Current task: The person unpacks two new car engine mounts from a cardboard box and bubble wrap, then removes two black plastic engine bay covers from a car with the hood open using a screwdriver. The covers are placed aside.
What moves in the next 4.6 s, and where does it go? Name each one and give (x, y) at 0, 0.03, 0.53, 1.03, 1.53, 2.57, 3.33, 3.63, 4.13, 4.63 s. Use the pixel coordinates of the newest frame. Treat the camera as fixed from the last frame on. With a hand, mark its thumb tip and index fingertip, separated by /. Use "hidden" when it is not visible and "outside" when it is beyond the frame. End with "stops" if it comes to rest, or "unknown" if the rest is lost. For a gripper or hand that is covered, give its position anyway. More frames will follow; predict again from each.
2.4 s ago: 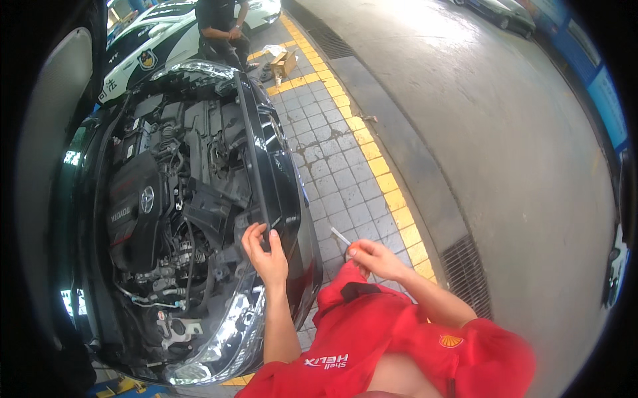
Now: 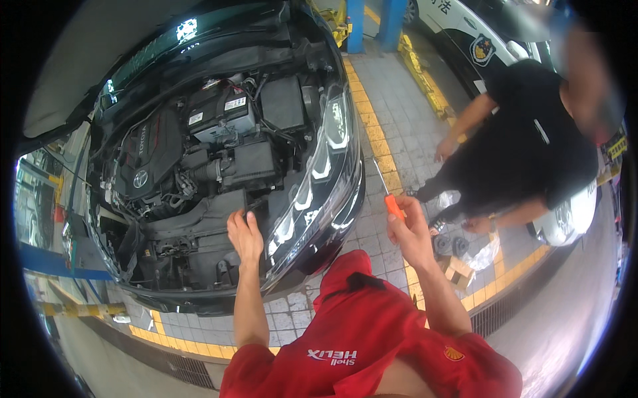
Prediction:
orange-handled screwdriver: (390, 200) (391, 193) (361, 99) (321, 37) (289, 41) (291, 42) (294, 47) stops
left hand: (248, 214)/(241, 209) (250, 215)/(242, 211) (250, 221)/(242, 218) (247, 212)/(231, 210) (282, 96)/(271, 90) (281, 67)/(278, 69) (277, 67)/(276, 68) stops
right hand: (386, 219)/(389, 205) (388, 211)/(391, 197) (367, 109)/(364, 103) (331, 31)/(334, 30) (288, 32)/(289, 29) (296, 37)/(292, 37) (302, 41)/(296, 40) stops

